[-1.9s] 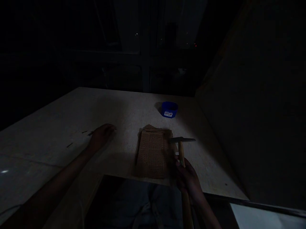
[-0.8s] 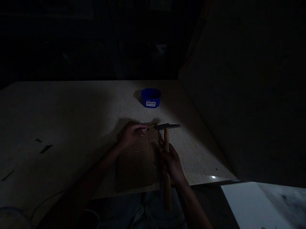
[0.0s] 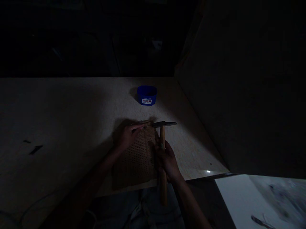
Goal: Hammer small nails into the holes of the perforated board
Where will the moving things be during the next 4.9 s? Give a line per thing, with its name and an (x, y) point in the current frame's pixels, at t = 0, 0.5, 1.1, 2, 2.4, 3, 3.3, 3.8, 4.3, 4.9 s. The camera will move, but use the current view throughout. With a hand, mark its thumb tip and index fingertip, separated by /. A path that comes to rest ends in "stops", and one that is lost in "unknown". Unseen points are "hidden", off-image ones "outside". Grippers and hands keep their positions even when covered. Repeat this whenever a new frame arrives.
wooden-handled hammer: (163, 146) (163, 146) (158, 136) (156, 135) (157, 135) (156, 135) (154, 136) (158, 141) (158, 147) (159, 149)
right hand: (156, 145)/(157, 142) (156, 145)/(157, 142) (156, 141)/(151, 134) (153, 140)/(150, 134) (153, 140)/(150, 135) (152, 139)/(150, 138) (151, 140)/(148, 138) (154, 142)/(151, 140) (155, 146)/(152, 142) (155, 147)/(151, 143)

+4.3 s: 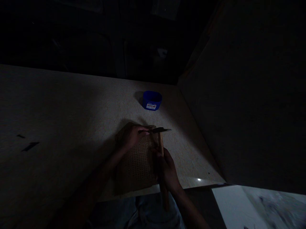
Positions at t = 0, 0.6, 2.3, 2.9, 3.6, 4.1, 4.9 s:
wooden-handled hammer: (162, 153) (162, 155) (174, 165) (173, 163) stops
left hand: (147, 133)/(149, 131) (147, 134)/(149, 128) outside (49, 142)/(54, 145) (143, 131)/(145, 129) (143, 133)/(145, 134) (143, 133)/(139, 127)
right hand: (159, 153)/(155, 147) (159, 153)/(154, 149) (172, 165)/(169, 159) (171, 161)/(168, 154) (172, 160)/(166, 154) (171, 158)/(165, 154) (169, 159)/(164, 154)

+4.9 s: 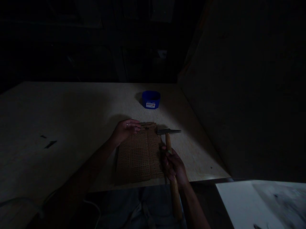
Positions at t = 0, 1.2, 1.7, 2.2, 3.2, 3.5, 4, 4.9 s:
left hand: (141, 129)/(138, 124) (136, 124)/(133, 122) (133, 122)/(132, 122) (133, 125)/(132, 122) (145, 131)/(145, 131) (144, 128)/(144, 129) (144, 128)/(145, 128) (147, 125)/(145, 128)

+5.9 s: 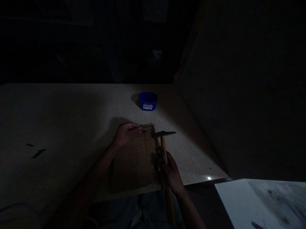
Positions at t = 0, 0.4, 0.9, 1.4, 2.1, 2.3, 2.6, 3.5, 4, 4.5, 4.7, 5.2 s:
wooden-handled hammer: (164, 158) (164, 158) (165, 158) (164, 158) (165, 158) (164, 158) (164, 158) (159, 143) (158, 143) (160, 138) (159, 142) (159, 142)
left hand: (142, 128)/(140, 127) (141, 129)/(141, 130) (141, 130)/(142, 131) (140, 131)/(141, 131) (140, 131)/(142, 131) (140, 131)/(142, 132) stops
right hand: (159, 158)/(159, 152) (159, 157)/(158, 152) (159, 157)/(158, 153) (159, 158)/(159, 153) (159, 158)/(159, 153) (159, 157)/(159, 153) (158, 157)/(159, 153) (154, 143)/(154, 147) (152, 143)/(153, 148) (156, 139)/(154, 143) (153, 142)/(153, 146) (154, 142)/(151, 144)

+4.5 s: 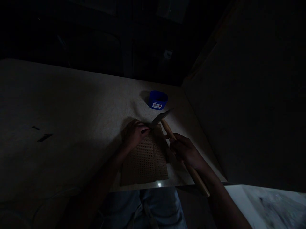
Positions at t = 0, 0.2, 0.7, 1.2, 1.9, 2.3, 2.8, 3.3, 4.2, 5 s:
wooden-handled hammer: (173, 138) (170, 141) (170, 141) (167, 142) (165, 141) (165, 140) (168, 138) (165, 141) (168, 138) (171, 137)
left hand: (149, 130)/(150, 131) (149, 130)/(150, 131) (149, 131)/(150, 132) (148, 130)/(150, 132) (147, 130)/(149, 132) (147, 131)/(148, 132) (146, 131)/(146, 135) (147, 131)/(148, 133) (146, 134)/(146, 126) (146, 134)/(145, 127)
right hand: (170, 138)/(165, 142) (165, 141)/(162, 144) (166, 141)/(162, 143) (163, 143)/(159, 144) (162, 142)/(158, 144) (162, 142)/(158, 143) (163, 139)/(158, 139) (161, 143)/(157, 144) (164, 139)/(158, 137) (167, 141)/(162, 140)

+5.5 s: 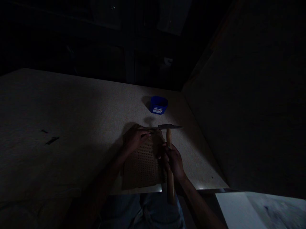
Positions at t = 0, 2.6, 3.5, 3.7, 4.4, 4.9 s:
wooden-handled hammer: (169, 148) (176, 154) (174, 153) stops
small dark nail: hidden (55, 133) (148, 133) stops
left hand: (150, 135)/(151, 133) (52, 138)/(53, 134) (148, 134)/(147, 133) (147, 133)/(147, 133) (147, 134)/(149, 134) (147, 135)/(149, 135)
right hand: (166, 146)/(163, 146) (173, 151)/(171, 148) (171, 150)/(168, 148) stops

